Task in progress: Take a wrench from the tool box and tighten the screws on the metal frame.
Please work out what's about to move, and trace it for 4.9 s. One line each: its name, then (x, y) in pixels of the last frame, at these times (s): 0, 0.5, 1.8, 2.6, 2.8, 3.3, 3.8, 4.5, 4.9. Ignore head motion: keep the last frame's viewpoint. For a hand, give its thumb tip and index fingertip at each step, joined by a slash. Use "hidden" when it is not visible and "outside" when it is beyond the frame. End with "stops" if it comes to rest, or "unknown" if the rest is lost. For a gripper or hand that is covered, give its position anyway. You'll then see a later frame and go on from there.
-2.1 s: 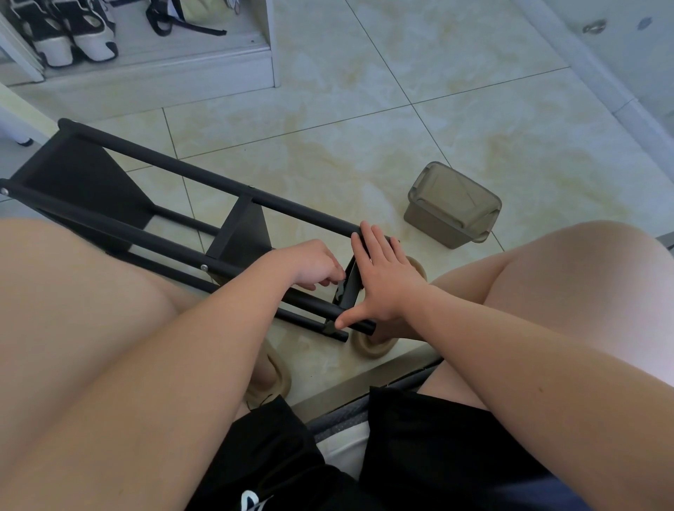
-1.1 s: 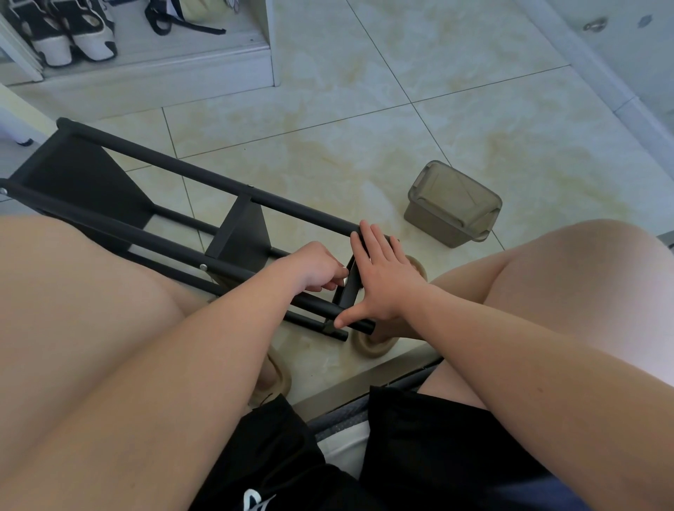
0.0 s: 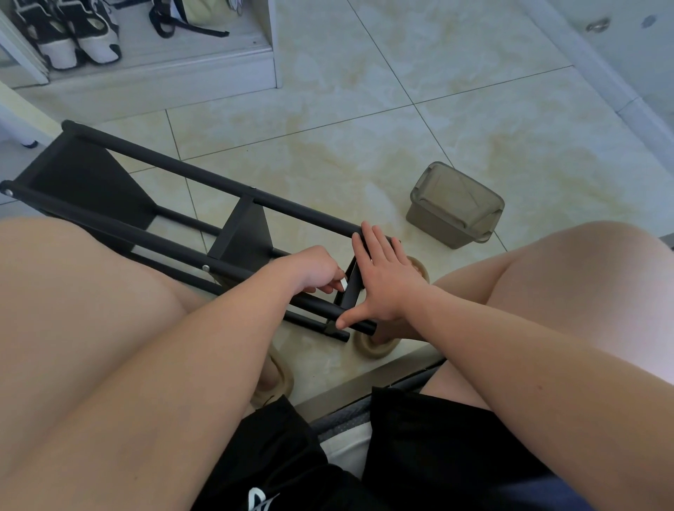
small silver wrench: (343, 283) (340, 286) (328, 291) (342, 277) (343, 272) (343, 277) (342, 281) (338, 286) (335, 290)
left hand: (338, 272)/(343, 283) (333, 274)/(338, 286) (316, 289)/(326, 291) (341, 266)/(347, 270) (340, 261)/(344, 266) (337, 267)/(343, 273) (337, 270)/(341, 279) (330, 275)/(336, 287) (326, 283)/(329, 296)

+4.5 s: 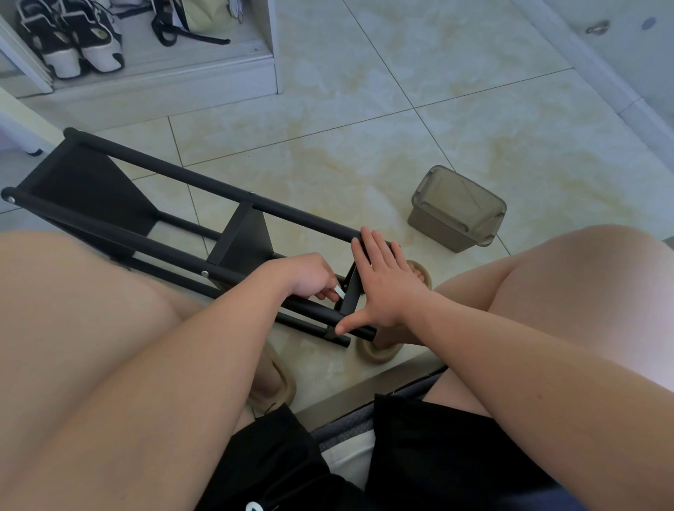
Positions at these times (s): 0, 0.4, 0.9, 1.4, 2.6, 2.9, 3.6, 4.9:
black metal shelf frame: (218, 242) (218, 242) (219, 242) (209, 242) (302, 188) (316, 203) (310, 207) (310, 206)
small silver wrench: (339, 292) (336, 295) (335, 301) (305, 229) (282, 191) (305, 207) (318, 233) (318, 211)
left hand: (332, 281)/(337, 292) (327, 288)/(330, 302) (323, 298)/(326, 308) (282, 227)/(285, 223) (263, 195)/(268, 195) (286, 211)/(290, 213) (301, 233)/(305, 241) (313, 202)/(315, 205)
right hand: (331, 330)/(356, 235) (330, 329)/(355, 235) (331, 330)/(356, 235) (326, 270)/(342, 225) (327, 215)/(329, 196) (338, 229)/(346, 224) (337, 239)/(320, 169) (327, 238)/(313, 174)

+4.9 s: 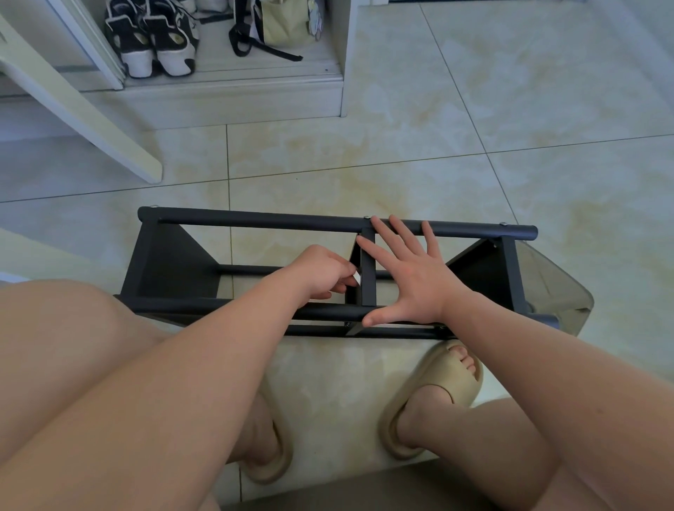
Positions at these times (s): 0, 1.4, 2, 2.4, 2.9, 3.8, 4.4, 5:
small silver wrench: (356, 276) (351, 282) (350, 290) (350, 294) (353, 288) (352, 275) stops
left hand: (352, 265)/(354, 269) (343, 274)/(349, 282) (342, 289)/(348, 298) (337, 294)/(344, 299) (349, 277)/(348, 286) (349, 263)/(353, 267) (350, 262)/(355, 267) (346, 267)/(351, 274)

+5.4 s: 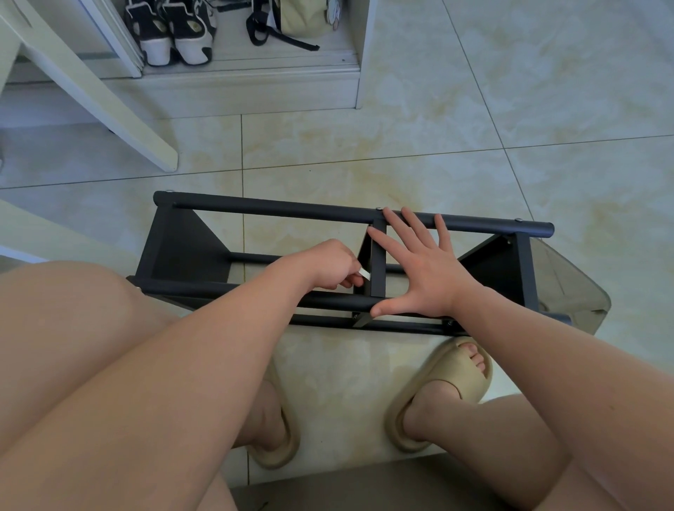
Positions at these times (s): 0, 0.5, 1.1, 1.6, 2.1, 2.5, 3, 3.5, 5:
small silver wrench: (363, 274) (361, 280) (363, 286) (357, 280) (359, 278) (364, 262) (364, 258) (364, 268) (351, 285)
left hand: (355, 265)/(361, 276) (352, 275)/(359, 285) (353, 287)/(356, 292) (348, 276)/(356, 277) (357, 268)/(361, 267) (359, 251)/(361, 254) (361, 246)/(362, 250) (357, 258)/(361, 265) (342, 278)/(350, 281)

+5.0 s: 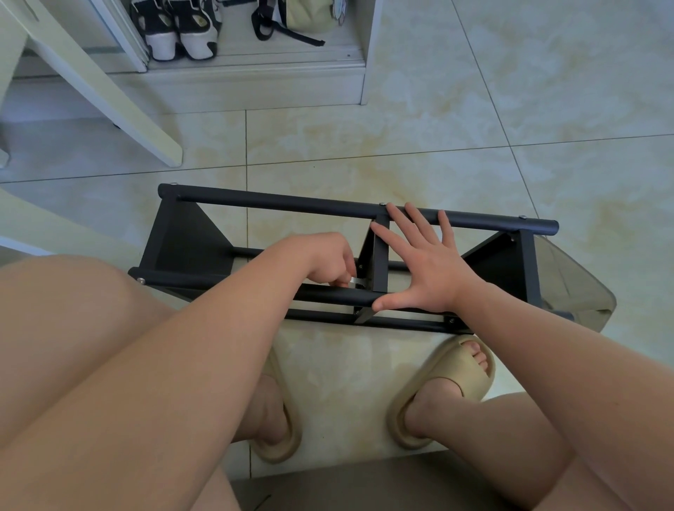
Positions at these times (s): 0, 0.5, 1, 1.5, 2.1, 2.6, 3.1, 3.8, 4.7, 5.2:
black metal shelf frame: (361, 258) (361, 258) (361, 258) (360, 257) (361, 258) (361, 257) (361, 257) (359, 261) (357, 212) (347, 200)
small silver wrench: (355, 281) (366, 275) (367, 254) (369, 261) (367, 265) (364, 272) (365, 278) (370, 196) (348, 145) (343, 218)
left hand: (345, 275)/(354, 277) (366, 260)/(365, 263) (364, 242)/(362, 243) (365, 249)/(366, 251) (361, 252)/(366, 263) (352, 267)/(361, 275) (353, 280)/(360, 284) (341, 196)/(338, 203) (329, 144)/(329, 146) (321, 217)/(324, 219)
right hand: (369, 304)/(372, 220) (369, 303)/(372, 221) (369, 302)/(373, 220) (369, 303)/(372, 221) (368, 303)/(372, 221) (369, 302)/(373, 220) (369, 303)/(373, 220) (399, 245)/(397, 195) (400, 175)/(409, 172) (387, 241)/(392, 235)

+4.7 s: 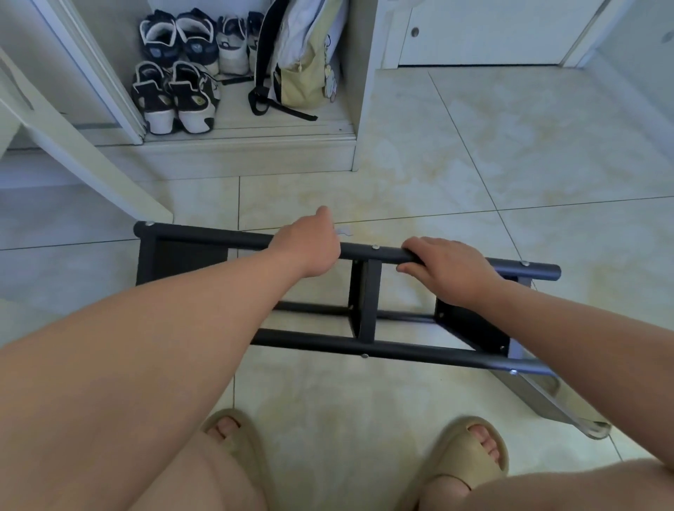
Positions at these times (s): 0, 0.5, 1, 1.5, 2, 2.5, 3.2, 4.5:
black metal shelf frame: (353, 297) (342, 280) (335, 262) (335, 268) (330, 256) (325, 255) stops
small silver wrench: (343, 231) (338, 299) (328, 298) (329, 271) (326, 283) (335, 303) (336, 286) (337, 291)
left hand: (323, 230)/(324, 231) (315, 298)/(318, 300) (307, 294)/(307, 295) (309, 261)/(310, 263) (318, 283)/(319, 286) (329, 299)/(331, 298) (337, 285)/(339, 284) (337, 287)/(337, 288)
right hand: (397, 261)/(406, 256) (385, 323)/(390, 315) (370, 321)/(377, 313) (375, 310)/(372, 273) (345, 322)/(337, 268) (341, 320)/(336, 272) (340, 320)/(342, 265) (340, 319)/(341, 265)

